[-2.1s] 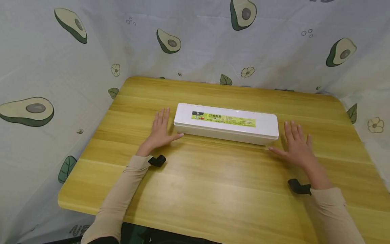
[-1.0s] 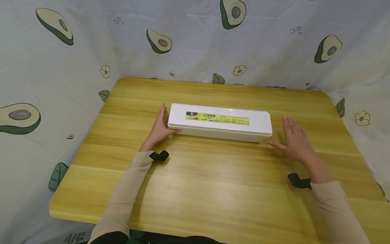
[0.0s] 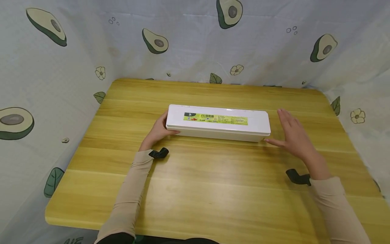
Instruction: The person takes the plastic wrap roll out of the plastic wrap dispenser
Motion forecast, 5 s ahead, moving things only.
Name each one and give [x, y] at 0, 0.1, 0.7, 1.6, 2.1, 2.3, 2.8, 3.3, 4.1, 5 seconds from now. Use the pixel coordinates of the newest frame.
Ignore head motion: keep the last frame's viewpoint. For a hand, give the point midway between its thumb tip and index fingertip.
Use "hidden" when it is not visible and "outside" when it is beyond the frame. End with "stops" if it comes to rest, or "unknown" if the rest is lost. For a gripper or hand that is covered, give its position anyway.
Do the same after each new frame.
right hand: [281, 126] [279, 125] [272, 123] unknown

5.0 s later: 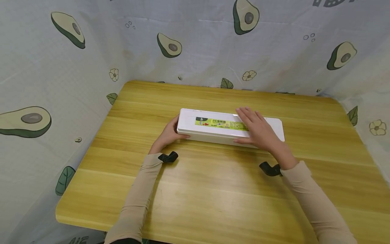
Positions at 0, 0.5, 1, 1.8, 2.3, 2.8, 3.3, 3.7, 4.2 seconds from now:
white dispenser lid with green label: [230, 125] [230, 125] [230, 125] [231, 124] [232, 123] [232, 124] [237, 123] [242, 123] [250, 125]
right hand: [243, 126] [237, 125] [229, 128] [229, 129] [229, 128] [230, 128] [234, 127] [239, 128] [247, 129]

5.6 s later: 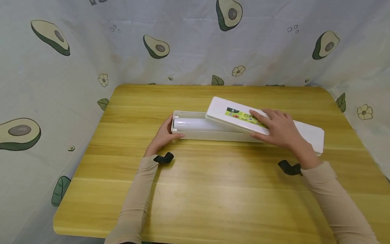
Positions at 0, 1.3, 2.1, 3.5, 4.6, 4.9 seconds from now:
white dispenser lid with green label: [263, 123] [275, 126] [287, 126] [299, 126] [309, 125] [312, 125]
right hand: [260, 125] [271, 126] [281, 125] [294, 124] [306, 119] [309, 117]

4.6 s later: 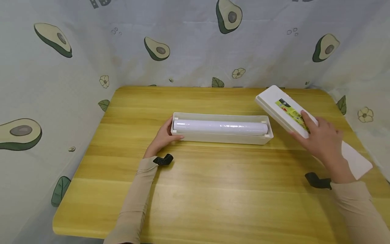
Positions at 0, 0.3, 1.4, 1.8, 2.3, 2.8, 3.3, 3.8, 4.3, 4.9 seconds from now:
white dispenser lid with green label: [309, 127] [312, 127] [321, 129] [322, 132] [324, 135] [325, 138] [326, 140] stops
right hand: [305, 121] [309, 119] [321, 121] [323, 122] [325, 125] [327, 126] [329, 129] stops

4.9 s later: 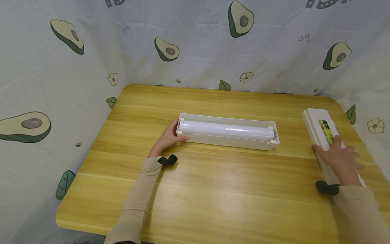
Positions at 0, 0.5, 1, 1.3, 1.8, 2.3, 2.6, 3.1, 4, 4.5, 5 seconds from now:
right hand: [338, 140] [339, 139] [332, 137] [327, 134] [322, 132] [317, 130] [313, 131] [308, 130] [300, 128] [294, 128] [287, 126]

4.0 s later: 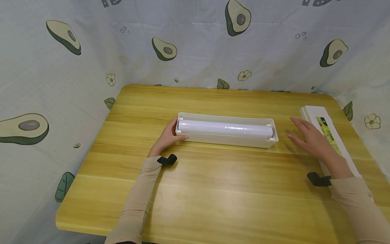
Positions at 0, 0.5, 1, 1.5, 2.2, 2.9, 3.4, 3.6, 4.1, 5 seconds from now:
right hand: [298, 125] [292, 125] [285, 124] [278, 124] [268, 126] [257, 127] [252, 127] [250, 127] [243, 127] [239, 130]

